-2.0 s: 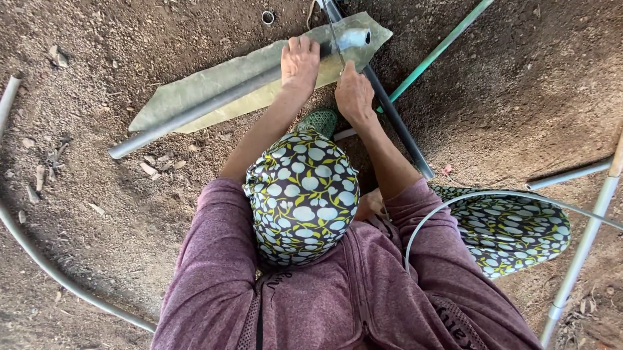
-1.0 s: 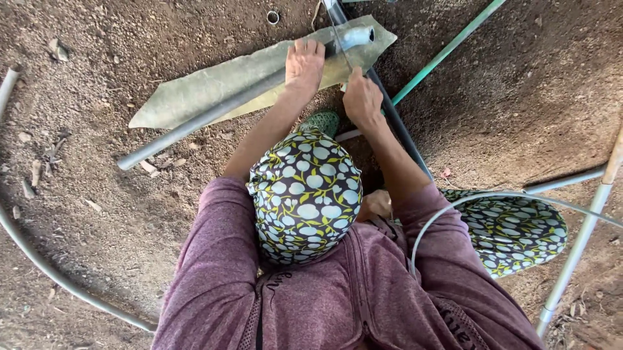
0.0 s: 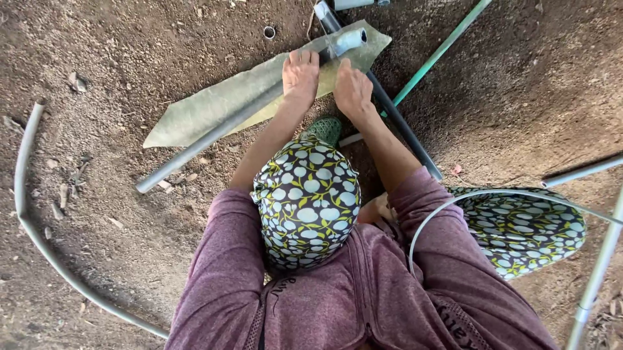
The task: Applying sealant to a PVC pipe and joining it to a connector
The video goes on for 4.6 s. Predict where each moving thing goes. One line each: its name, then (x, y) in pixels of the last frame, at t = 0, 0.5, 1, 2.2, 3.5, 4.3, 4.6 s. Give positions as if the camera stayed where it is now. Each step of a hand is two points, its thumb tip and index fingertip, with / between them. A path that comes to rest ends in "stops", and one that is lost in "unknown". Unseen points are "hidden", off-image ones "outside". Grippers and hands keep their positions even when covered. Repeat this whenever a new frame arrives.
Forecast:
right hand: (344, 73)/(345, 69) (349, 78)/(348, 71) (348, 80)/(347, 79) (349, 83)/(349, 74) (347, 82)/(348, 83) (349, 81)/(349, 80) (346, 80)/(350, 77)

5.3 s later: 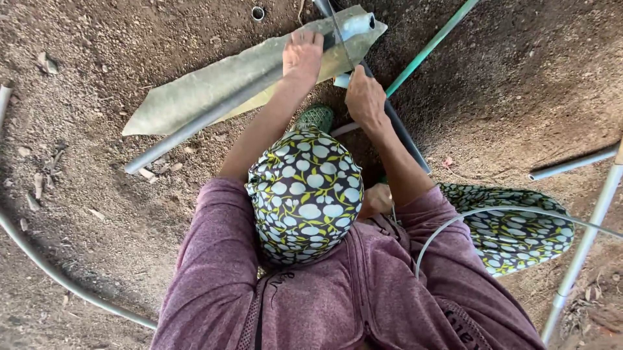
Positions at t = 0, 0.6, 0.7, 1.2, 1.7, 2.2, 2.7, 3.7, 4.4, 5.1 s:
right hand: (353, 76)/(357, 81) (357, 76)/(358, 76) (354, 69)/(355, 67) (358, 70)/(358, 72) (357, 68)/(358, 70) (358, 73)/(359, 71) (361, 83)/(363, 79) (357, 68)/(355, 71) (360, 80)/(358, 80) (356, 63)/(356, 64)

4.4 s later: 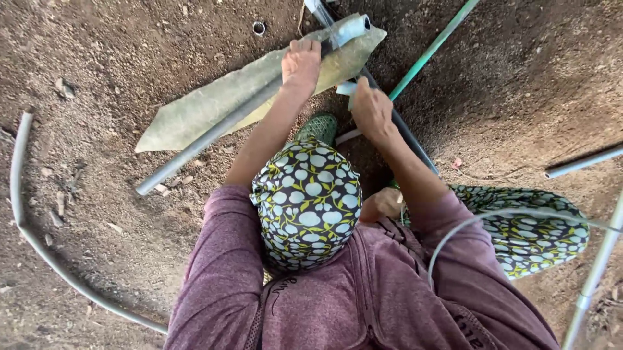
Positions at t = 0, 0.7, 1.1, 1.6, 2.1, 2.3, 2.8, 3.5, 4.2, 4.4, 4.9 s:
gray PVC pipe with pale elbow: (251, 105) (251, 103) (252, 102) (250, 102) (247, 103) (245, 103) (240, 94) (249, 102) stops
thin hacksaw blade: (346, 58) (338, 38) (337, 36) (339, 38) (341, 46) (341, 55) (353, 45) (340, 48) (338, 45) (343, 54) (342, 51)
right hand: (360, 84)/(358, 85) (355, 68)/(355, 69) (353, 69)/(352, 69) (354, 68)/(352, 71) (356, 79)/(354, 79) (354, 87)/(356, 88) (361, 74)/(362, 82) (352, 79)/(355, 84) (350, 74)/(352, 75) (356, 84)/(356, 89) (353, 83)/(356, 84)

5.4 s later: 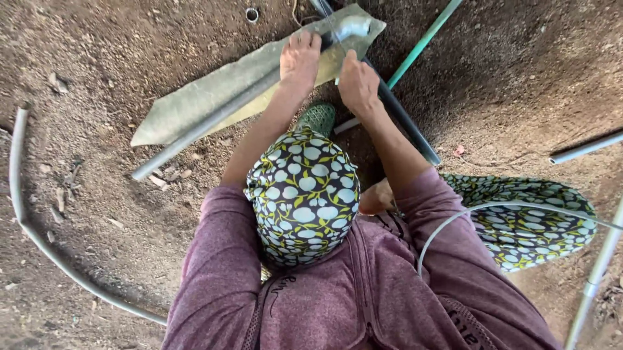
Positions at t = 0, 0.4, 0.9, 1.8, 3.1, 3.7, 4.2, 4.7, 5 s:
thin hacksaw blade: (337, 33) (336, 32) (334, 29) (338, 36) (340, 50) (336, 30) stops
right hand: (350, 67)/(351, 68) (351, 65)/(351, 64) (348, 62)/(348, 62) (354, 69)/(352, 71) (354, 77)/(353, 81) (349, 62)/(349, 64) stops

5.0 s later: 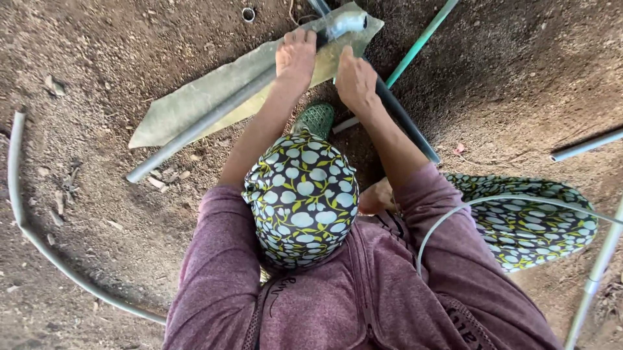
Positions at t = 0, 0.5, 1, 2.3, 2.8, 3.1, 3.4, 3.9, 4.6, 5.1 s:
thin hacksaw blade: (333, 29) (333, 30) (336, 39) (336, 40) (340, 51) (332, 30) (344, 44) (339, 48) (341, 55) (336, 41)
right hand: (347, 59)/(346, 65) (349, 63)/(348, 66) (352, 71)/(351, 72) (351, 71)/(351, 73) (355, 81)/(355, 83) (349, 66)/(348, 63) (357, 77)/(361, 83) (355, 81)/(358, 90) (356, 90)/(360, 97) (350, 73)/(352, 75)

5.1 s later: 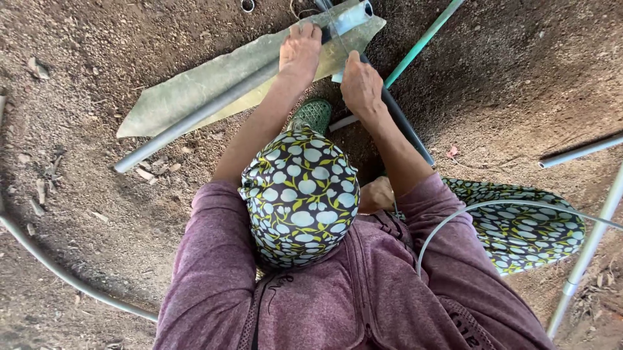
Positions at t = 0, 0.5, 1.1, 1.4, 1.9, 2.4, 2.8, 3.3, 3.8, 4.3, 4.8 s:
thin hacksaw blade: (339, 35) (341, 30) (349, 43) (340, 24) (346, 24) (344, 34) (339, 29) (337, 24) (337, 21) (342, 36) (342, 43)
right hand: (352, 68)/(353, 70) (354, 65)/(355, 64) (360, 72)/(361, 80) (354, 57)/(355, 56) (351, 46)/(356, 44) (356, 66)/(358, 70) (350, 54)/(351, 58) (349, 51)/(350, 53) (350, 53)/(350, 52) (354, 66)/(356, 65) (354, 72)/(357, 75)

